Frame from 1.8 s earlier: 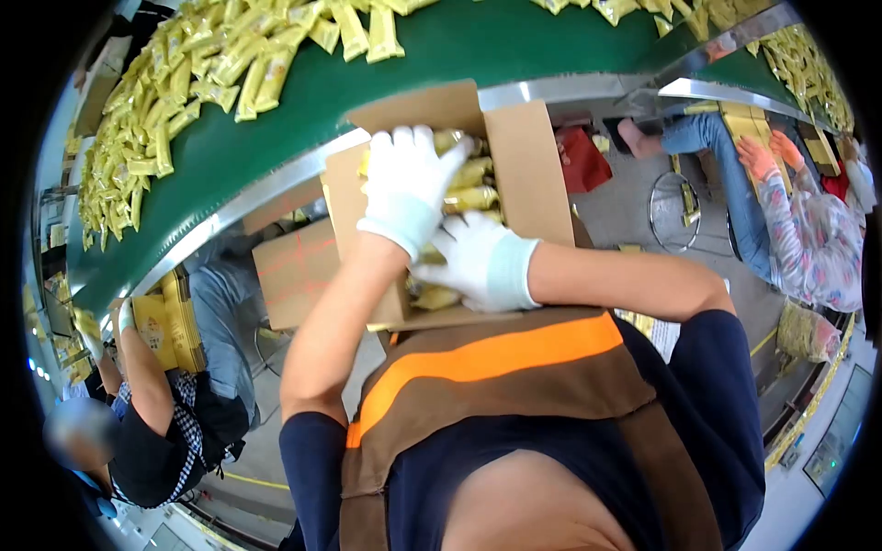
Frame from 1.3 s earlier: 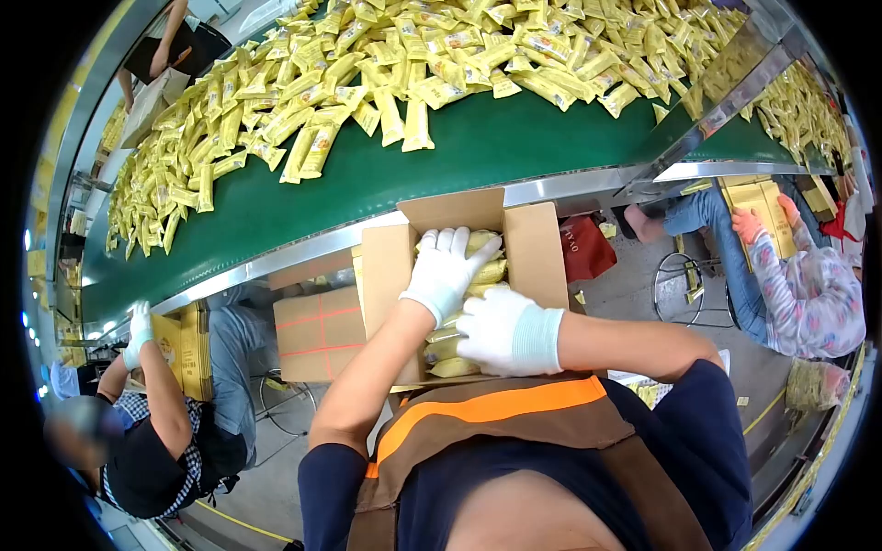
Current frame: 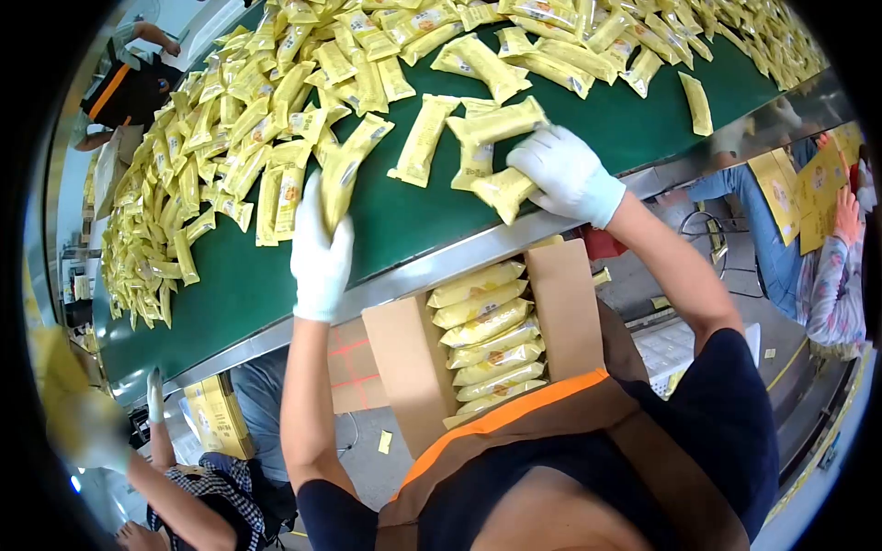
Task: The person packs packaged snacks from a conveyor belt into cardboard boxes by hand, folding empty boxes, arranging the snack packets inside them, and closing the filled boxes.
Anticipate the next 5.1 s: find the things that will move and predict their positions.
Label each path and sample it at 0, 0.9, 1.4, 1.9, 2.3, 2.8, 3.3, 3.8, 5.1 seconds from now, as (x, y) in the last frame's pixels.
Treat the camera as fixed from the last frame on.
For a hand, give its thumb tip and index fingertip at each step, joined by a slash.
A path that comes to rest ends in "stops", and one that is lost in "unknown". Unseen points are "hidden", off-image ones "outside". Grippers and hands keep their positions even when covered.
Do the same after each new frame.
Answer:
yellow cardboard box: (482, 342) (482, 342) (482, 342) (482, 342) (482, 335) (408, 386) hidden hidden hidden
bunch of yellow snack packets: (345, 172) (398, 185) (380, 191) (308, 308) (483, 323) hidden hidden hidden hidden
bunch of yellow snack packets: (507, 186) (541, 195) (555, 140) (470, 389) (490, 381) hidden hidden hidden hidden
left hand: (341, 219)/(315, 175) (390, 217)/(382, 169) (388, 226)/(362, 169) (275, 345)/(306, 252) (488, 343)/(496, 291) (284, 354)/(285, 328) (437, 345)/(415, 318) (427, 340)/(401, 316) (390, 355)/(367, 337)
right hand: (531, 189)/(518, 169) (559, 216)/(533, 170) (565, 164)/(541, 115) (492, 404)/(462, 373) (563, 345)/(535, 340) (565, 464)/(560, 454) unknown

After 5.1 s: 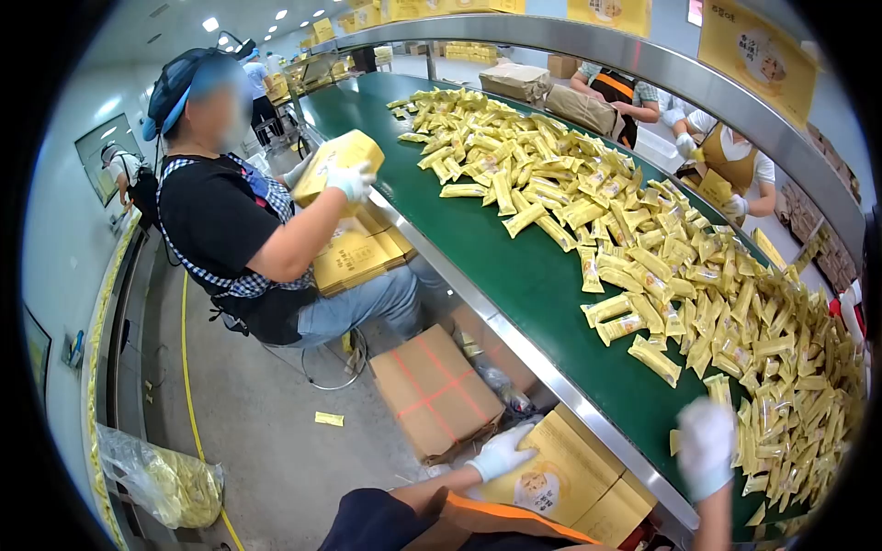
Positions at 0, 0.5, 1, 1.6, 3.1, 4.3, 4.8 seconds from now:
yellow cardboard box: (565, 482) (566, 503) (611, 501) (600, 535) (571, 503) (583, 503) (583, 503)
bunch of yellow snack packets: hidden hidden hidden hidden hidden (694, 448) (723, 470)
left hand: (535, 451)/(532, 424) (540, 463)/(545, 446) (566, 445)/(595, 410) outside (548, 487)/(561, 450) (672, 421)/(675, 394) (639, 397)/(661, 369)
right hand: (687, 427)/(686, 419) (648, 547)/(667, 532) (617, 545)/(632, 544) outside (591, 540)/(622, 517) (686, 447)/(698, 445) (716, 484)/(727, 475)

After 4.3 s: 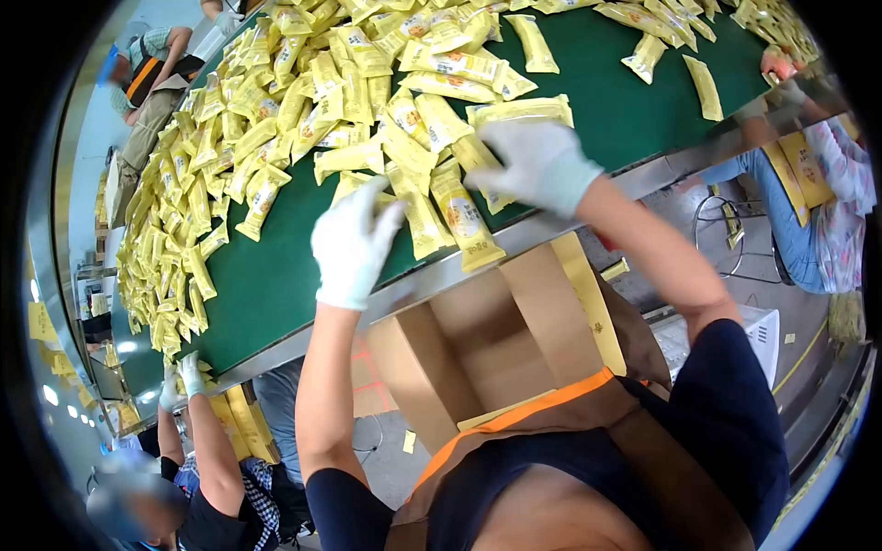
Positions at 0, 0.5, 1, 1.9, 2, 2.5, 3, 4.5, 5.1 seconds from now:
bunch of yellow snack packets: (361, 196) (347, 222) (345, 218) (361, 247) (356, 246) (345, 219) (339, 163) (266, 336) (491, 325)
bunch of yellow snack packets: (489, 163) (561, 127) (564, 114) (579, 124) (577, 124) (452, 83) (563, 146) (481, 390) (493, 411)
left hand: (408, 207)/(379, 181) (346, 260)/(322, 212) (360, 249)/(332, 214) (371, 270)/(337, 230) (366, 275)/(334, 233) (354, 241)/(320, 206) (356, 184)/(312, 124) (210, 389)/(256, 277) (484, 356)/(494, 293)
right hand: (476, 182)/(493, 148) (578, 152)/(578, 121) (569, 148)/(576, 103) (583, 165)/(584, 94) (580, 160)/(585, 99) (424, 98)/(427, 71) (574, 183)/(564, 119) (507, 389)/(452, 397) (509, 418)/(479, 406)

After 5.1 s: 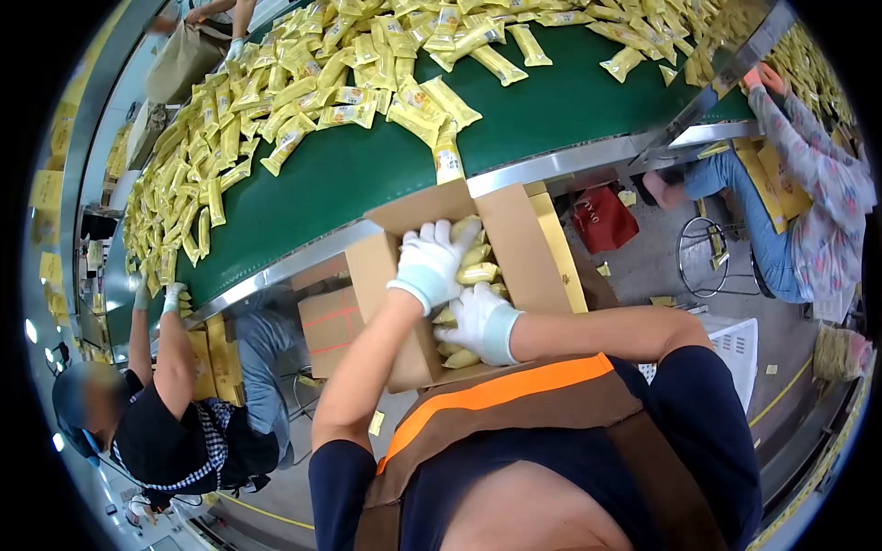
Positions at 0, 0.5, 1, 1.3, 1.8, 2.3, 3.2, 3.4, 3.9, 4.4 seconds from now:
bunch of yellow snack packets: (466, 251) (458, 248) (443, 244) stops
bunch of yellow snack packets: (459, 337) (462, 313) (467, 303) stops
bunch of yellow snack packets: hidden hidden hidden (379, 154) (391, 160) (369, 153) (378, 175) (360, 168) (358, 187) (355, 184)
bunch of yellow snack packets: hidden hidden hidden hidden (502, 87) (412, 92) (536, 109) (479, 88) (532, 104) (434, 140)
left hand: (457, 284)/(472, 224) (453, 269)/(465, 247) (444, 144)/(446, 110) (391, 183)/(394, 157) (413, 179)/(406, 133) (361, 171)/(357, 138) (374, 197)/(358, 160) (367, 196)/(331, 155) (362, 217)/(338, 177) (366, 213)/(325, 173)
right hand: (473, 346)/(447, 334) (464, 347)/(456, 343) (369, 34)/(378, 19) (409, 110)/(384, 98) (506, 97)/(515, 73) (420, 95)/(423, 77) (524, 115)/(534, 98) (449, 77)/(470, 70) (530, 129)/(545, 91) (419, 159)/(439, 123)

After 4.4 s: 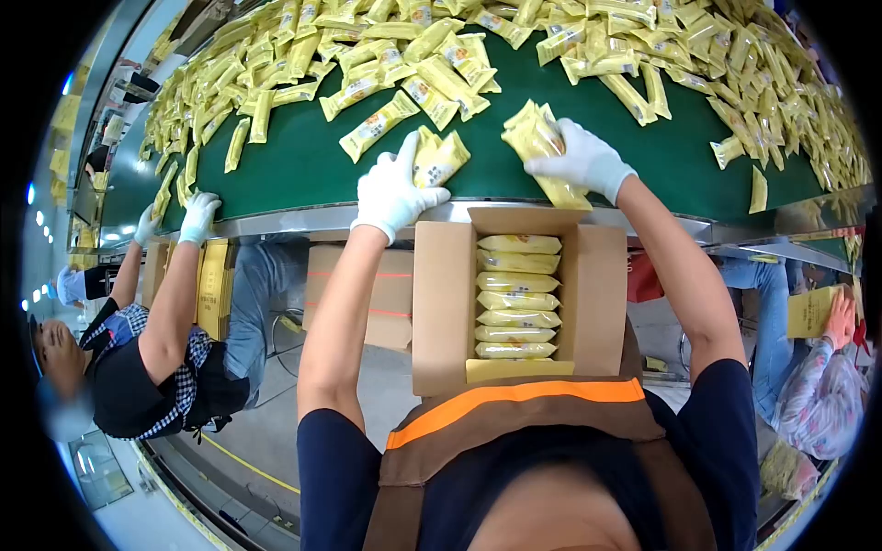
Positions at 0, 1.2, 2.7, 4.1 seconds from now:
bunch of yellow snack packets: (437, 157) (361, 143) (521, 262) (521, 262)
bunch of yellow snack packets: (542, 149) (555, 272) (513, 330) (513, 330)
bunch of yellow snack packets: hidden hidden (443, 66) (477, 154)
bunch of yellow snack packets: hidden hidden (634, 71) (630, 168)
left hand: (447, 198)/(413, 135) (359, 136)/(369, 123) (456, 66)/(423, 51) (462, 184)/(468, 138)
right hand: (530, 167)/(555, 134) (589, 302)/(541, 255) (647, 42)/(650, 51) (616, 165)/(630, 162)

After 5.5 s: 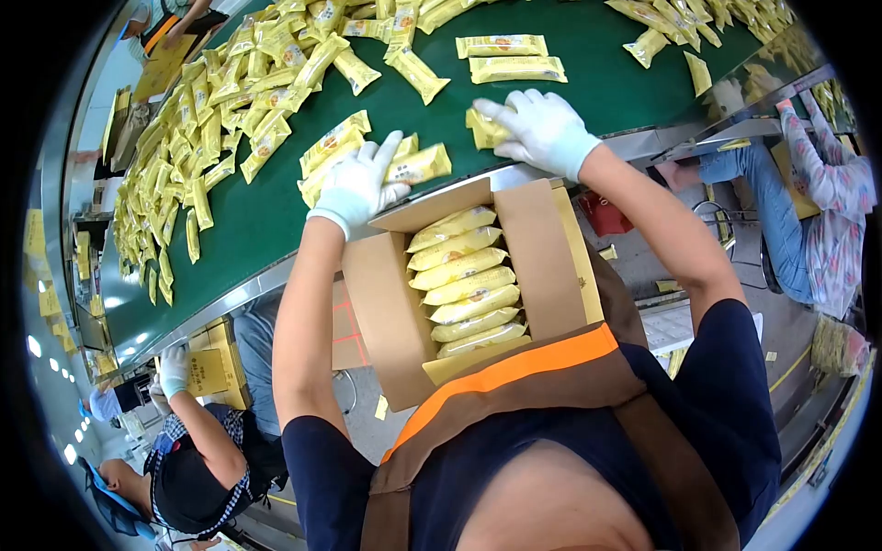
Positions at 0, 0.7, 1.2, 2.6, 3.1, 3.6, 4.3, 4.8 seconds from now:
yellow cardboard box: hidden hidden hidden (495, 255) (495, 255) (487, 272) (466, 306) (444, 291)
bunch of yellow snack packets: (411, 164) (337, 241) (478, 259) hidden hidden hidden hidden hidden
bunch of yellow snack packets: (491, 128) (437, 332) (468, 354) hidden hidden hidden hidden hidden
left hand: (403, 184)/(395, 136) (301, 257)/(340, 203) (463, 274)/(470, 218) (444, 282)/(420, 255) (433, 275)/(405, 248) (392, 295)/(378, 283) (372, 338)/(356, 295) (294, 382)/(298, 279)
right hand: (497, 148)/(482, 103) (448, 349)/(433, 315) (504, 312)/(488, 288) unknown

